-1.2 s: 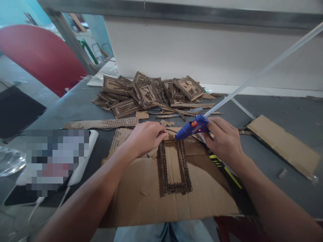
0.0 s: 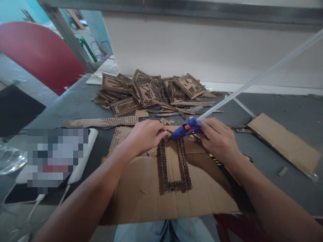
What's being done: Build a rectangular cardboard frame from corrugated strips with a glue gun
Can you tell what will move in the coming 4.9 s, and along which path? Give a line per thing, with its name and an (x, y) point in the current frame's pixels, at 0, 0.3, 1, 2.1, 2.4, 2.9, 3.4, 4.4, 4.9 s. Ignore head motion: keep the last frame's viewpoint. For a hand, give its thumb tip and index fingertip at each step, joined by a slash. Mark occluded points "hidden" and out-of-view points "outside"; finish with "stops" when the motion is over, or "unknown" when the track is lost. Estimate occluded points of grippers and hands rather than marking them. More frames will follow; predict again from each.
blue hot glue gun: (188, 128) (191, 126) (194, 128) (196, 123) (192, 127) stops
left hand: (166, 133)/(163, 135) (166, 132)/(164, 134) (166, 132)/(163, 134) (149, 144)/(144, 147) (161, 134)/(159, 136) (170, 141)/(168, 144) stops
right hand: (201, 128)/(189, 121) (205, 128)/(193, 122) (203, 128)/(198, 125) (197, 127)/(200, 124) (197, 131)/(197, 126) stops

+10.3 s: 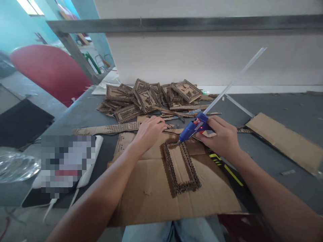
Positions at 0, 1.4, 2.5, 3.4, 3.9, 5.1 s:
blue hot glue gun: (195, 126) (186, 132) (192, 130) (198, 132) (203, 124) (201, 125)
short corrugated cardboard strip: hidden (167, 119) (170, 123) (175, 135) (179, 144) (178, 145)
left hand: (165, 127)/(166, 126) (163, 120)/(164, 123) (167, 123)/(169, 121) (171, 135)/(175, 133) (174, 145)/(176, 144) (174, 145)/(176, 147)
right hand: (198, 129)/(200, 128) (194, 134)/(188, 129) (203, 130)/(193, 124) (207, 128)/(199, 125) (206, 127)/(208, 126) (203, 128)/(208, 130)

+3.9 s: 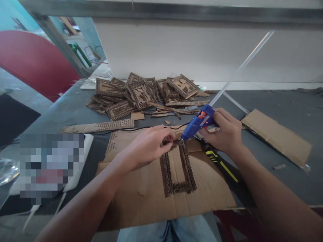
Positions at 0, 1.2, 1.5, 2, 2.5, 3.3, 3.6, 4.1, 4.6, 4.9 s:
blue hot glue gun: (200, 120) (198, 121) (198, 121) (197, 123) (197, 122) (188, 125) (188, 125) (190, 124) (194, 121) (194, 120)
short corrugated cardboard strip: (175, 142) (174, 143) (174, 143) (174, 142) (172, 142) (168, 143) (168, 143) (169, 142) stops
left hand: (170, 143)/(172, 142) (170, 143)/(172, 145) (171, 143)/(171, 147) (169, 144)/(172, 148) (172, 145)/(174, 140) (172, 155)/(169, 143) (172, 153)/(170, 142) (168, 144)/(171, 141) stops
right hand: (203, 123)/(205, 123) (200, 125)/(205, 127) (200, 126)/(203, 126) (199, 127)/(202, 127) (199, 126)/(201, 126) (194, 127)/(190, 123) (194, 127)/(189, 122) (199, 126)/(190, 120) (202, 124)/(196, 119) (201, 125)/(197, 122)

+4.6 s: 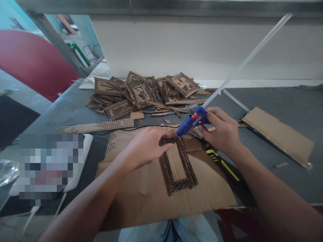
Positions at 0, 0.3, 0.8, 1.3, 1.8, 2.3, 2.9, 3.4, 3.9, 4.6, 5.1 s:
blue hot glue gun: (194, 120) (194, 119) (195, 119) (202, 106) (205, 105) (203, 111) stops
long corrugated cardboard strip: hidden hidden hidden hidden hidden hidden (174, 110) (163, 109) (160, 112) (161, 111) (163, 112)
left hand: (170, 144)/(170, 140) (169, 142)/(170, 142) (169, 141)/(170, 141) (170, 140)/(170, 139) (158, 131)/(162, 132) (155, 111)/(155, 111) (169, 108)/(167, 110) (148, 103)/(150, 104) (142, 115)/(142, 116) (141, 118)/(140, 119) (139, 118)/(137, 120)
right hand: (202, 123)/(196, 118) (201, 123)/(197, 120) (198, 123)/(198, 121) (198, 116)/(205, 116) (201, 113)/(205, 115) (203, 117)/(205, 112) (206, 120)/(206, 115) (207, 120)/(205, 116) (197, 118)/(199, 111) (180, 103)/(180, 105) (189, 103)/(188, 104)

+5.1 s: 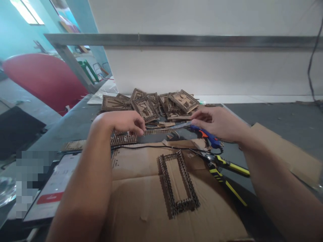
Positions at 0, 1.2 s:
long corrugated cardboard strip: (167, 129) (178, 119)
left hand: (144, 135)/(142, 136) (154, 120)/(153, 122)
right hand: (191, 122)/(191, 122) (205, 117)/(200, 116)

